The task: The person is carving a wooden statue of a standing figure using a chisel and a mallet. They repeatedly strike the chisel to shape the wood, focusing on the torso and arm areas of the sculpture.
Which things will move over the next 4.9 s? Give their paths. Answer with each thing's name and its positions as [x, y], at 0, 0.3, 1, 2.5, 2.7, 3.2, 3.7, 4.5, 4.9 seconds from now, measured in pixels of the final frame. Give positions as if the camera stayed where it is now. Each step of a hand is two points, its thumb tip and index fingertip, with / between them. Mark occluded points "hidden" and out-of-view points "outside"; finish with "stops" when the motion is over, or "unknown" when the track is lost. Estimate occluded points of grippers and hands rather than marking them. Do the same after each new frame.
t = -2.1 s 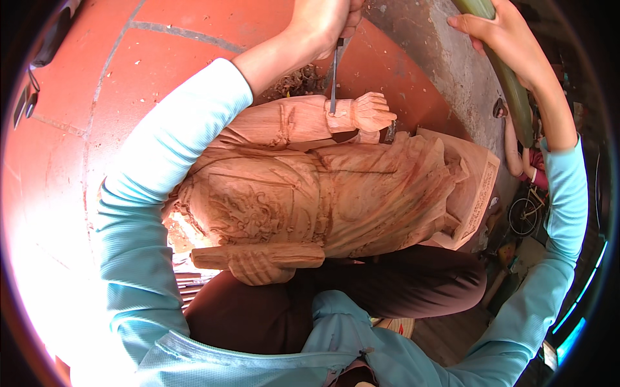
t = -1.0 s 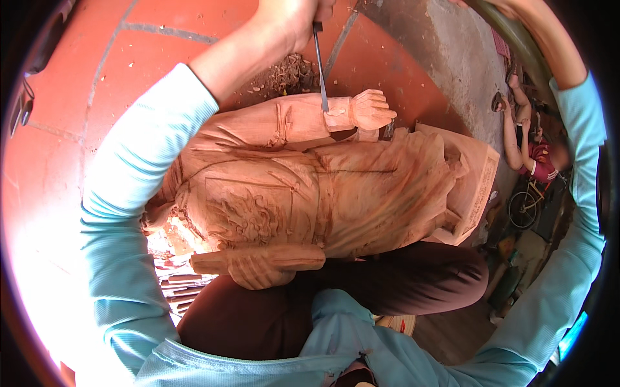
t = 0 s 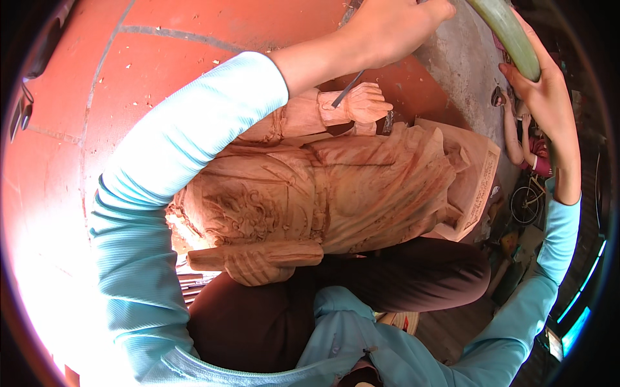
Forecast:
wood-handled steel chisel: [368, 66] [365, 59] [338, 41] [328, 42] [292, 44] [379, 178] [359, 174] [357, 182] [351, 172]
green tapered club mallet: [523, 53] [527, 51] [482, 5] hidden outside [496, 186] [470, 242] [463, 292] [453, 285]
left hand: outside/[434, 6] outside/[427, 3] outside outside outside [392, 247]/[409, 257] [388, 271]/[370, 241] [384, 275]/[361, 258] [378, 262]/[351, 241]
right hand: [508, 57]/[509, 11] [507, 57]/[506, 12] [465, 15]/outside outside outside [488, 206]/[509, 178] [474, 212]/[500, 195] [483, 215]/[494, 274] [472, 215]/[483, 255]

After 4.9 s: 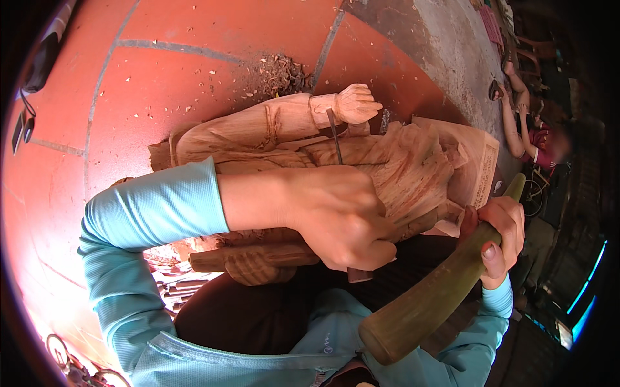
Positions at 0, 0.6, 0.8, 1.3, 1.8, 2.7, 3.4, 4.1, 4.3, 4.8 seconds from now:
wood-handled steel chisel: [343, 172] [331, 172] [337, 173] [341, 173] [335, 183] [352, 169] [359, 168] [357, 163] stops
green tapered club mallet: [451, 279] [445, 267] [460, 280] [466, 275] [457, 266] [472, 260] [475, 250] [466, 244] [467, 245] [471, 250]
left hand: [375, 258]/[346, 238] [346, 263]/[338, 245] [351, 258]/[340, 241] [356, 252]/[346, 238] [364, 254]/[354, 241] [386, 240]/[369, 228] [386, 227]/[385, 220] [388, 235]/[388, 220] [386, 234]/[385, 220] [387, 227]/[388, 219]
right hand: [469, 207]/[477, 246] [484, 209]/[462, 275] [481, 213]/[461, 290] [487, 212]/[464, 277] [491, 202]/[464, 258] [496, 194]/[496, 240] [487, 193]/[503, 195] [491, 189]/[507, 199] [484, 199]/[504, 189] [494, 182]/[506, 196]

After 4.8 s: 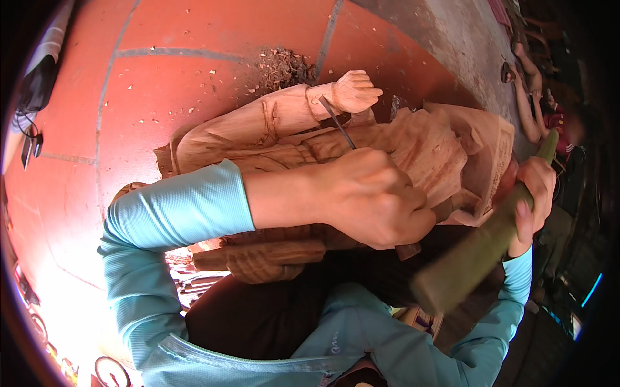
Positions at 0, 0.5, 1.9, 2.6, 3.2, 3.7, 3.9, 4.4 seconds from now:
wood-handled steel chisel: [357, 155] [358, 160] [355, 155] [352, 161] [363, 139] [352, 154] [335, 160] [342, 166]
green tapered club mallet: [484, 247] [491, 257] [483, 244] [481, 254] [492, 252] [498, 267] [497, 281] [490, 285]
left hand: [394, 223]/[393, 214] [389, 233]/[390, 218] [389, 219]/[389, 210] [391, 229]/[392, 217] [425, 204]/[424, 190] [392, 220]/[395, 206] [360, 230]/[362, 217] [386, 240]/[377, 225]
right hand: [509, 170]/[522, 187] [513, 169]/[529, 205] [493, 200]/[513, 176] [506, 171]/[514, 205] [508, 169]/[523, 204] [520, 181]/[535, 226] [522, 196]/[535, 248] [517, 199]/[528, 252]

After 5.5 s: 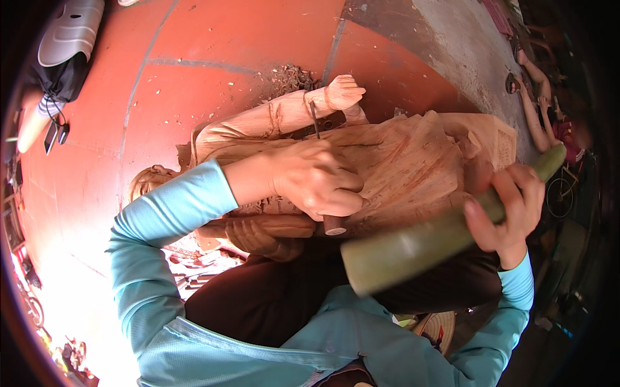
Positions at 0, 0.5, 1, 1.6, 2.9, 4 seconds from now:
wood-handled steel chisel: [321, 147] [320, 150] [314, 156] [321, 140] [320, 133] [322, 152]
green tapered club mallet: [450, 230] [435, 221] [445, 231] [456, 242] [438, 213] [442, 239]
left hand: [348, 204]/[324, 196] [344, 221]/[334, 201] [364, 220]/[339, 217] [367, 199]/[322, 193] [363, 204]/[323, 189] [358, 223]/[334, 210]
right hand: [478, 186]/[479, 199] [453, 195]/[463, 176] [458, 203]/[475, 171] [475, 166]/[468, 186] [470, 164]/[461, 166] [476, 164]/[457, 188]

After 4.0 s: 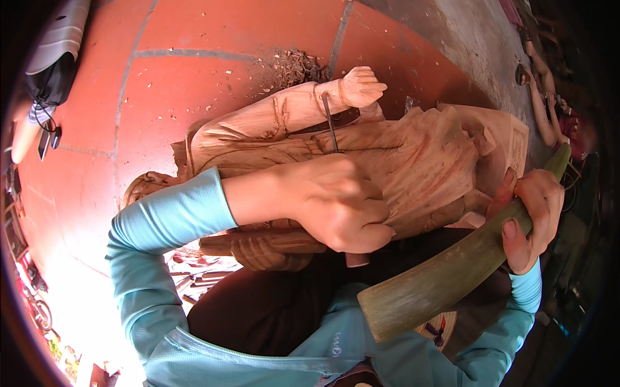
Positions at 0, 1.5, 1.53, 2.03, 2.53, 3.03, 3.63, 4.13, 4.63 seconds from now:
wood-handled steel chisel: [338, 157] [366, 145] [367, 145] [358, 141] [339, 154] [331, 157] [340, 158] [335, 151] [327, 155]
green tapered club mallet: [465, 263] [492, 249] [493, 250] [480, 229] [458, 240] [463, 253] [470, 262] [473, 276] [447, 262]
left hand: [376, 238]/[352, 225] [409, 216]/[406, 201] [409, 217]/[406, 202] [394, 220]/[393, 204] [353, 230]/[347, 217] [344, 236]/[331, 221] [366, 240]/[343, 226] [349, 233]/[329, 218] [333, 232]/[324, 220]
right hand: [503, 179]/[492, 220] [511, 158]/[531, 176] [511, 159]/[532, 177] [508, 170]/[524, 174] [480, 204]/[481, 206] [500, 187]/[476, 227] [501, 177]/[491, 228] [500, 186]/[501, 220] [502, 191]/[475, 261]

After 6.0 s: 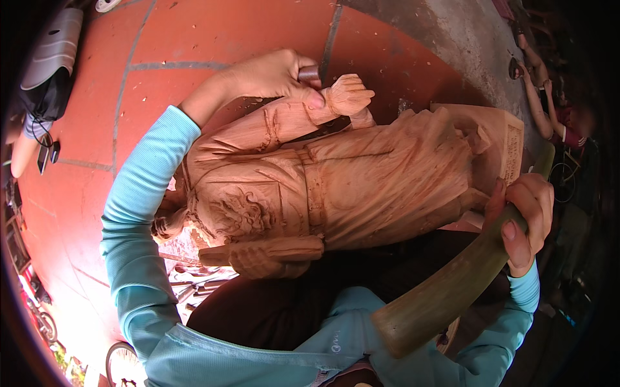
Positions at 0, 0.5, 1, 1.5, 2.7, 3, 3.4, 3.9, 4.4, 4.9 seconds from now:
wood-handled steel chisel: [302, 74] [300, 76] [289, 69] [116, 152] [410, 145] [401, 146] [397, 151] [412, 142] [400, 153] [407, 137]
green tapered club mallet: [470, 271] [471, 259] [508, 193] [518, 159] [520, 185] stops
left hand: [317, 100]/[316, 78] [319, 109]/[312, 94] [295, 88]/[288, 81] [140, 139]/[140, 134] [480, 179]/[466, 166] [485, 192]/[462, 179] [475, 188]/[452, 189] [471, 164]/[464, 161] [467, 182]/[452, 185] [470, 150]/[463, 147]
right hand: [493, 185]/[500, 220] [497, 177]/[504, 200] [523, 165]/[542, 146] [508, 173]/[523, 171] [370, 130]/[378, 128] [370, 129]/[381, 131] [364, 129]/[367, 129] [372, 133]/[386, 135] [368, 129]/[376, 133] [368, 133]/[373, 127]

